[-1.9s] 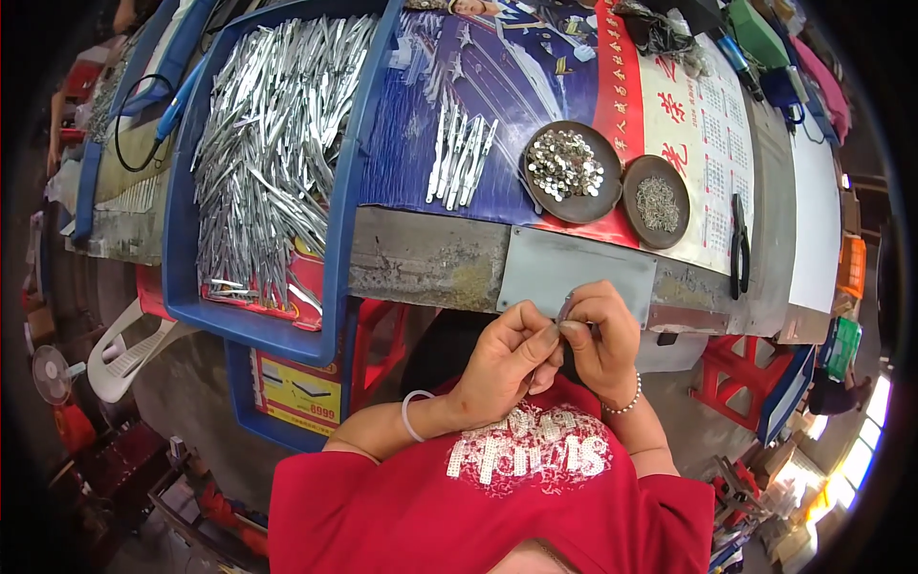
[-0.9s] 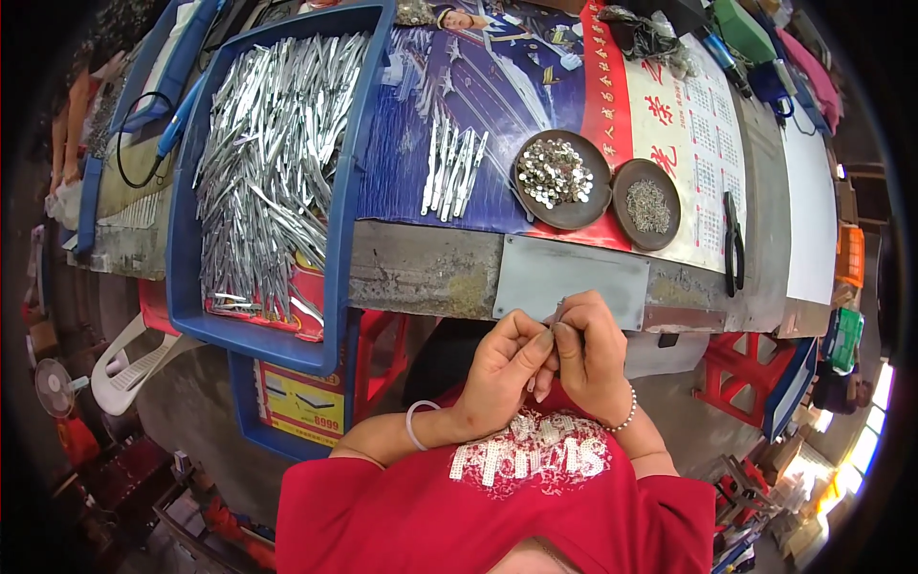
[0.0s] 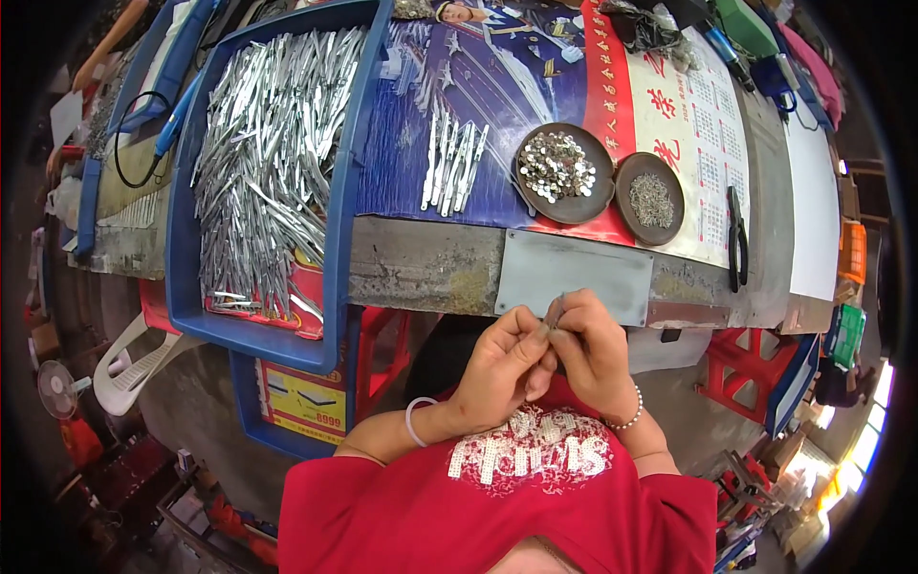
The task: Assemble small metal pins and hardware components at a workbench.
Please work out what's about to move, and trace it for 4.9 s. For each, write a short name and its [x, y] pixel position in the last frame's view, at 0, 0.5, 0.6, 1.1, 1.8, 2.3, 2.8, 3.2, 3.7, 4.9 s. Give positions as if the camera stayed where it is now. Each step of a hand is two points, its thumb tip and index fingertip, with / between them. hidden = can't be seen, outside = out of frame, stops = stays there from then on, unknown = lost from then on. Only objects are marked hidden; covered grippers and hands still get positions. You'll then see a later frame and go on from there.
slim metal clip handle: [552, 316] [559, 322] [560, 321] [547, 314] [556, 317] [561, 322] [568, 334] [580, 341] [529, 309] [550, 299]
left hand: [541, 332]/[541, 345] [541, 333]/[541, 346] [542, 333]/[541, 346] [538, 317]/[541, 333] [541, 325]/[543, 337] [550, 331]/[548, 345] [557, 343]/[553, 356] [557, 346]/[570, 349] [518, 326]/[534, 319] [538, 319]/[549, 303]
right hand: [551, 344]/[561, 337] [553, 337]/[563, 330] [553, 338]/[564, 332] [554, 314]/[560, 313] [554, 321]/[566, 314] [558, 328]/[572, 321] [563, 348]/[575, 338] [586, 346]/[567, 335] [573, 231]/[571, 210] [547, 317]/[561, 312]

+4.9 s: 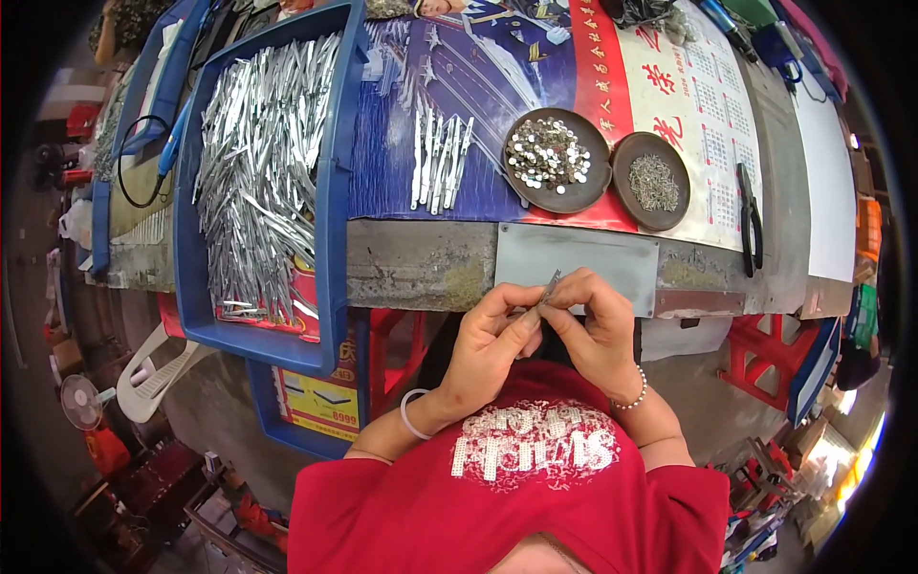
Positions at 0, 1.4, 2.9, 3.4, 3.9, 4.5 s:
slim metal clip handle: [546, 293] [570, 300] [550, 298] [546, 306] [549, 339] hidden
left hand: [534, 314]/[545, 296] [550, 330]/[556, 302] [534, 338]/[532, 323] [535, 331]/[532, 313] [534, 350]/[550, 349] [410, 172]/[405, 160]
right hand: [543, 311]/[557, 306] [544, 313]/[560, 310] [524, 313]/[547, 317] [533, 306]/[551, 324] [555, 307]/[573, 326] [523, 325]/[522, 329]

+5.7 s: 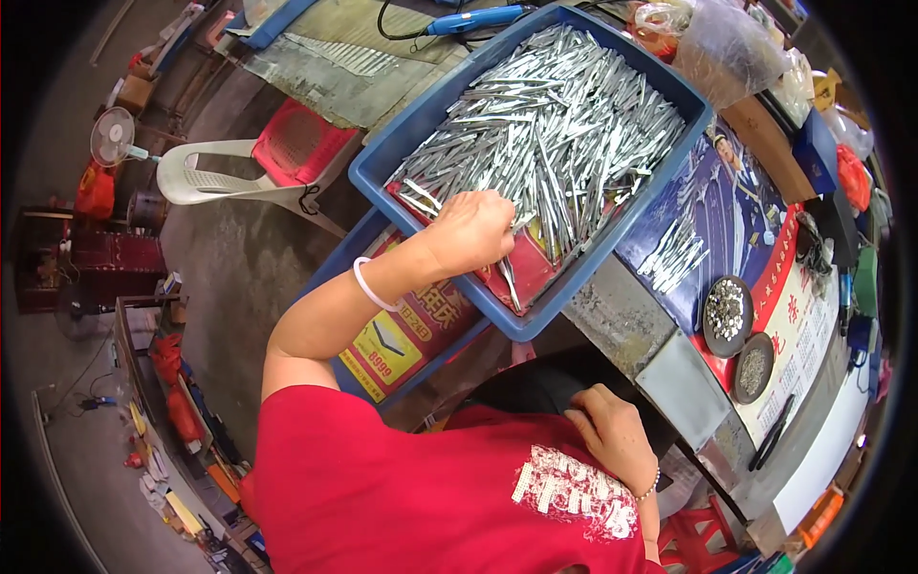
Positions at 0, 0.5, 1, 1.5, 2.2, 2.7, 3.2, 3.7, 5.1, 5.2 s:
slim metal clip handle: hidden [607, 283] [681, 375] [682, 400] [684, 411] [682, 409] [685, 407] [686, 415] [673, 394] [672, 385]
left hand: [506, 230]/[495, 225] [585, 305]/[580, 302] [681, 382]/[690, 381] [688, 392]/[690, 388] [688, 396]/[687, 409] [686, 391]/[682, 407] [687, 394]/[679, 408] [684, 412]/[671, 421] [664, 400]/[674, 400] [665, 392]/[674, 391]
right hand: [576, 414]/[583, 406] [616, 401]/[626, 373] [679, 419]/[692, 413] [749, 380]/[754, 378] [742, 401]/[745, 408] [699, 409]/[706, 402] [694, 407]/[709, 404] [688, 416]/[696, 413] [708, 382]/[714, 367] [714, 363]/[724, 348]

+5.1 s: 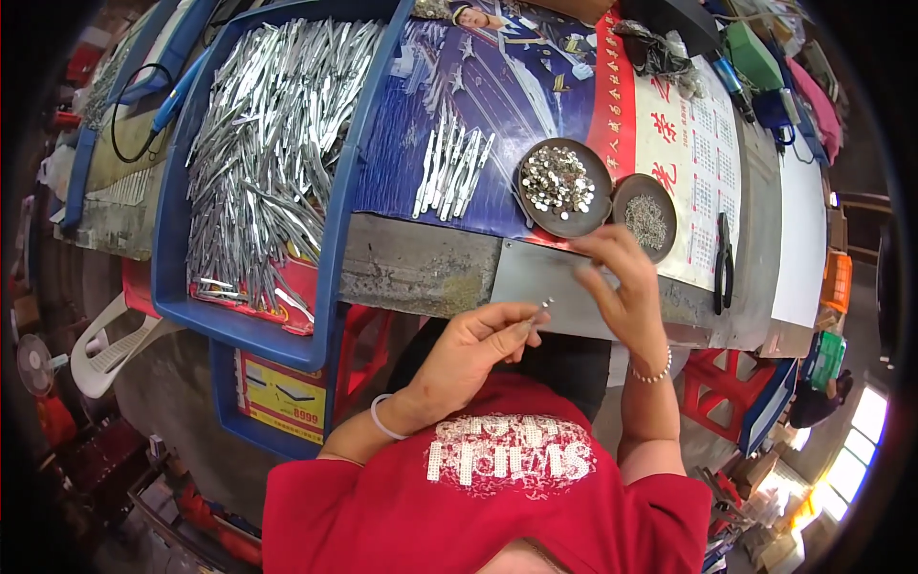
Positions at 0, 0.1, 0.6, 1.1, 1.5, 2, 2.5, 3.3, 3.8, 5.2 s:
slim metal clip handle: [536, 316] [527, 308] [526, 286] [543, 303] [539, 301] [566, 306] [562, 313] [549, 317] [568, 329] [508, 303]
left hand: [525, 330]/[543, 319] [519, 321]/[536, 311] [519, 304]/[532, 290] [530, 318]/[544, 293] [535, 324]/[547, 296] [539, 331]/[554, 306] [549, 330]/[560, 305] [535, 339]/[537, 323] [549, 350]/[557, 337] [492, 324]/[495, 302]
right hand: [576, 278]/[574, 256] [577, 250]/[580, 226] [566, 286]/[573, 279] [543, 316]/[555, 311] [539, 310]/[545, 301] [544, 309]/[553, 315] [567, 299]/[629, 261] [565, 311]/[595, 271] [560, 329]/[566, 340] [506, 318]/[532, 307]

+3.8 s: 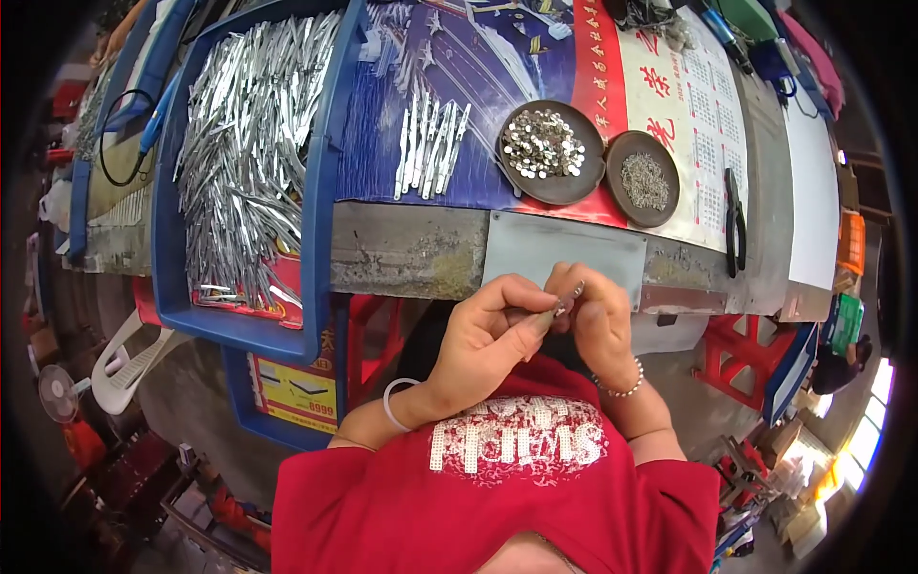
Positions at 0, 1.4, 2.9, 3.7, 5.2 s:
slim metal clip handle: [565, 301] [495, 278] hidden hidden hidden
slim metal clip handle: hidden hidden hidden [245, 281] [534, 277]
left hand: [545, 325]/[553, 311] [480, 302]/[482, 278] [274, 259]/[257, 257] [224, 250]/[218, 255] [528, 276]/[547, 279]
right hand: [556, 301]/[565, 313] [495, 294]/[521, 281] unknown

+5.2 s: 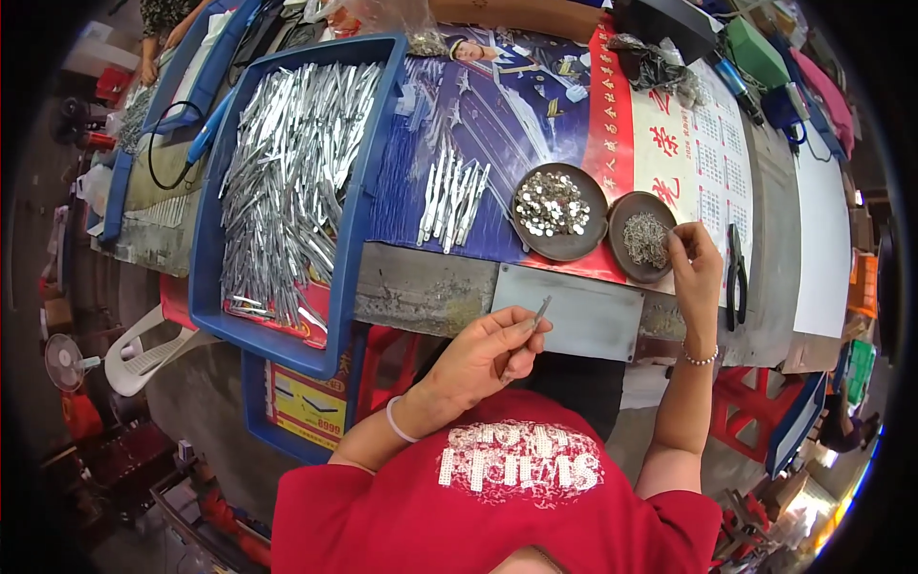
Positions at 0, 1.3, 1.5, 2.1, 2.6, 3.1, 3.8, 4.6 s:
slim metal clip handle: [532, 324] [562, 309] [565, 327] [567, 360] [558, 369] [472, 338] [489, 337] [506, 325]
left hand: [526, 323]/[544, 326] [549, 311]/[555, 326] [555, 333]/[552, 348] [555, 369]/[554, 381] [548, 379]/[545, 388] [468, 351]/[482, 337] [480, 348]/[491, 335] [500, 341]/[514, 330]
right hand: [673, 234]/[673, 236] [568, 319]/[572, 306] [569, 335]/[579, 317] [567, 368]/[574, 366] [556, 378]/[561, 368] [536, 338]/[546, 327] [662, 264]/[666, 252] [559, 274]/[560, 248]

